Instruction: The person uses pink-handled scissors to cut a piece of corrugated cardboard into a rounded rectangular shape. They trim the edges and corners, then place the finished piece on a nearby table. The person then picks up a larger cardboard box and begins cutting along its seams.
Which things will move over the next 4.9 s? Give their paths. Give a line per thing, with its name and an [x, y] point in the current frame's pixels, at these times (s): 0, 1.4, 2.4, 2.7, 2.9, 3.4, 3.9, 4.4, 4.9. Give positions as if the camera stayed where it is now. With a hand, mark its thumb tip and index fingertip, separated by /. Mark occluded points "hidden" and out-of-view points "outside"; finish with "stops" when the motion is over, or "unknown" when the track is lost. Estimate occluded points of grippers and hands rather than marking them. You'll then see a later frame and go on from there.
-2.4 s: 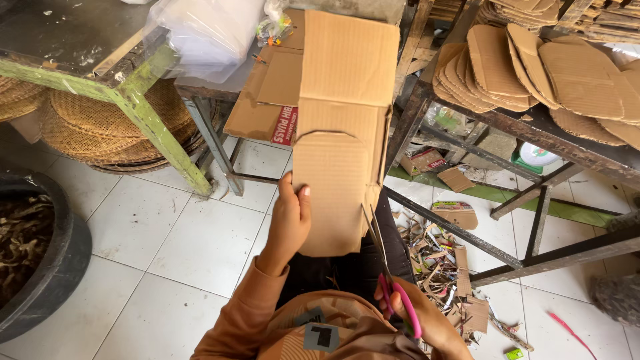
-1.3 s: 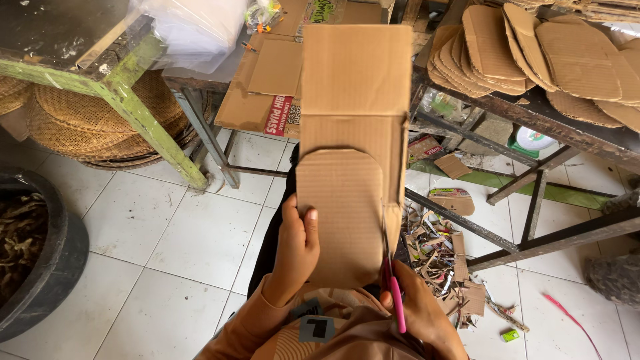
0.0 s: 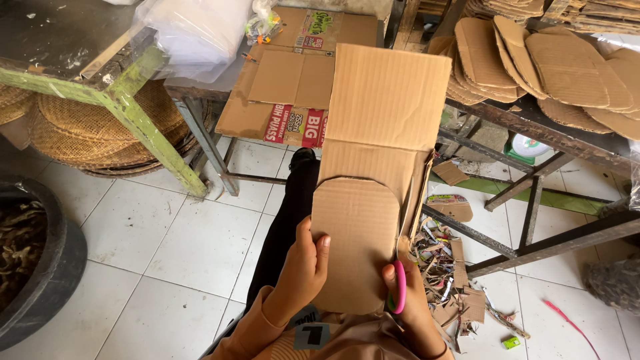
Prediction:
pink-handled scissors: [399, 255] [389, 272] [388, 269] [383, 274] [381, 275] [377, 280] [387, 276] [378, 264] [389, 260]
rounded cardboard template: [355, 243] [351, 231] [301, 234] [299, 243] [297, 243] [305, 103] stops
creased cardboard piece: [376, 158] [382, 157] [342, 191] [340, 201] [340, 201] [340, 201] [340, 207] [330, 202] [343, 175]
left hand: [328, 239]/[317, 218] [321, 219]/[317, 205] [295, 213]/[288, 202] [291, 205]/[281, 196] [296, 232]/[287, 204] [290, 72]/[264, 48] [309, 212]/[295, 205] [308, 184]/[303, 194] [303, 194]/[303, 192]
right hand: [391, 272]/[386, 279] [386, 286]/[365, 272] [410, 274]/[384, 298] [395, 280]/[378, 301] [393, 280]/[375, 299] [389, 282]/[375, 304] [396, 279]/[380, 297] [390, 270]/[368, 287] [421, 260]/[377, 292]

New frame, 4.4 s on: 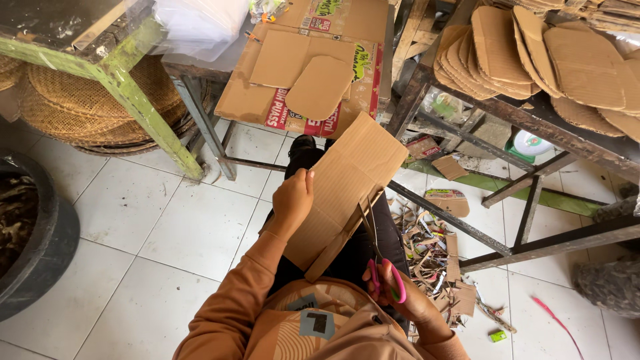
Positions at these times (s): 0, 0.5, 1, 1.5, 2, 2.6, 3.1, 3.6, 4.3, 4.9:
pink-handled scissors: [379, 256] [393, 253] [397, 270] [399, 250] [400, 241] [399, 239] [399, 256] [395, 250] [377, 252] [364, 259]
creased cardboard piece: [338, 193] [358, 167] [354, 153] [384, 175] [378, 175] [379, 181] [364, 206] [353, 213] [321, 227] [301, 219]
left hand: [312, 171]/[306, 181] [307, 182]/[307, 179] [279, 169]/[285, 169] [307, 184]/[311, 182] [305, 187]/[306, 181] [306, 178]/[308, 181] [312, 186]/[304, 189] [312, 178]/[301, 183] [313, 179]/[300, 184] [312, 183]/[304, 191]
right hand: [391, 262]/[367, 278] [426, 256]/[378, 284] [438, 283]/[379, 304] [424, 279]/[377, 268] [428, 272]/[375, 258] [404, 271]/[388, 269] [431, 293]/[377, 278] [407, 283]/[387, 278] [379, 277]/[367, 282] [356, 266]/[362, 278]

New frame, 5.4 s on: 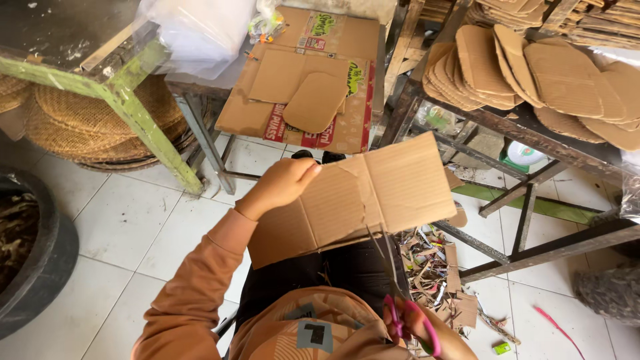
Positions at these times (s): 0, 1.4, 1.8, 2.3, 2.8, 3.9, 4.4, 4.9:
pink-handled scissors: [396, 295] [466, 256] [442, 232] [457, 233] [379, 244] [395, 249] [361, 254] [368, 246]
creased cardboard piece: [320, 210] [382, 207] [349, 234] [379, 195] [317, 191] [321, 180] [295, 190] [307, 202]
left hand: [319, 168]/[308, 175] [378, 183]/[378, 174] [342, 200]/[347, 195] [376, 281]/[372, 258] [340, 221]/[343, 215] [330, 232]/[332, 204] [314, 204]/[335, 190] [342, 218]/[354, 212]
right hand: [434, 318]/[393, 324] [458, 270]/[435, 263] [403, 250]/[409, 240] [421, 228]/[426, 229] [369, 266]/[360, 245] [391, 267]/[382, 262] [356, 278]/[345, 256] [364, 260]/[351, 257]

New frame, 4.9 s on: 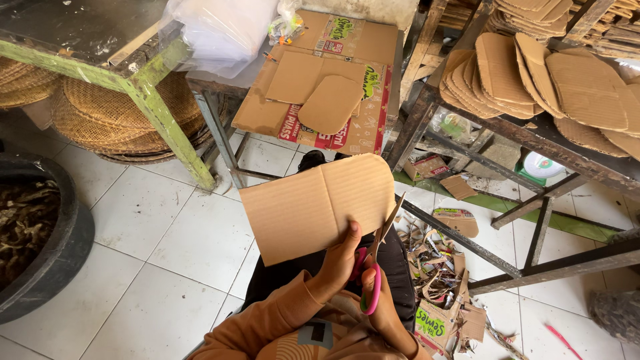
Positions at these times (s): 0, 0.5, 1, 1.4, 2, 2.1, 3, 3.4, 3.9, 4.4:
pink-handled scissors: [376, 255] [386, 253] [397, 250] [405, 254] [414, 255] [413, 255] [436, 243] [415, 243] [394, 252] [394, 258]
creased cardboard piece: [318, 207] [326, 212] [329, 215] [337, 214] [340, 217] [337, 214] [338, 192] [351, 220] [351, 233] [340, 232]
left hand: [352, 225]/[364, 220] [361, 231]/[368, 238] [364, 239]/[372, 238] [367, 244]/[373, 242] [361, 258]/[364, 253] [358, 258]/[362, 250] [334, 239]/[347, 219] [328, 201]/[332, 202] [319, 206]/[323, 214] [326, 202]/[318, 209]
right hand: [372, 269]/[358, 264] [381, 273]/[364, 269] [386, 272]/[378, 272] [395, 270]/[385, 272] [404, 279]/[392, 265] [404, 277]/[392, 273] [412, 257]/[403, 257] [383, 261]/[390, 257] [381, 278]/[381, 268] [386, 285]/[381, 279]

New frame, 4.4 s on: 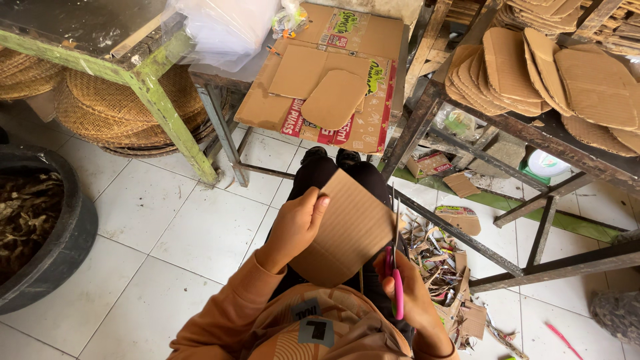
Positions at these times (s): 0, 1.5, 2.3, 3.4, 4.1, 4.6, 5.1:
pink-handled scissors: [395, 255] [407, 244] [399, 248] [394, 244] [396, 253] [376, 260] [435, 250]
creased cardboard piece: [342, 228] [344, 194] [330, 189] [334, 187] [335, 185] [319, 179] [355, 191]
left hand: [328, 198]/[320, 205] [335, 225]/[345, 220] [321, 221]/[325, 212] [329, 218]/[335, 209] [323, 215]/[325, 202] [322, 205]/[333, 199] [348, 219]/[339, 196]
right hand: [387, 282]/[382, 276] [392, 262]/[380, 243] [389, 278]/[381, 266] [377, 265]/[377, 257] [386, 270]/[384, 267] [361, 275]/[356, 255] [399, 255]/[399, 250]

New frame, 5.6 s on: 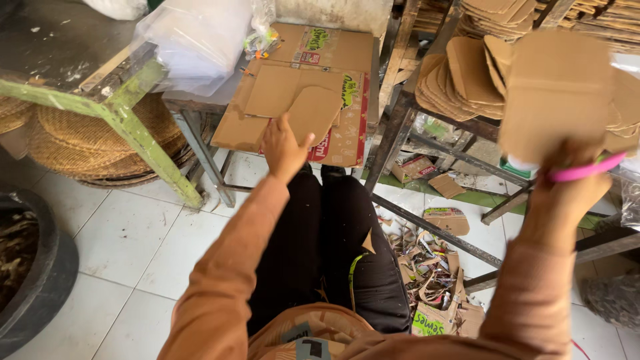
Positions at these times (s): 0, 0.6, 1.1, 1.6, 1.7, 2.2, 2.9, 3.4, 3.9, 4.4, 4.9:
pink-handled scissors: [590, 165] [526, 193] [584, 145] [577, 148] [564, 154] [438, 201] [335, 267] [343, 264] stops
rounded cardboard template: [313, 114] [346, 93] [544, 80] [513, 82] stops
creased cardboard piece: [558, 97] [547, 85] hidden hidden hidden hidden hidden hidden hidden hidden hidden
rectangular cardboard sheet: [283, 92] [283, 92] [283, 92] [283, 92] [283, 92] [274, 98] [261, 138] [286, 158] [290, 158] [310, 169] [292, 182]
left hand: [312, 135]/[286, 112] [327, 133]/[324, 136] [330, 150]/[330, 146] [259, 99]/[257, 104] [259, 97]/[242, 108] [271, 118]/[246, 112] [255, 201]/[255, 194] [269, 217]/[268, 209] [272, 216]/[270, 203] [281, 222]/[278, 213] [263, 214]/[264, 213]
right hand: [598, 135]/[579, 156] [496, 192]/[495, 191] [573, 118]/[577, 143] [589, 119]/[586, 127] [547, 141]/[543, 145] [405, 213]/[407, 211] [329, 288]/[324, 282] [347, 283]/[330, 284] [346, 287]/[334, 292] [339, 284]/[331, 286] [333, 283]/[338, 294]

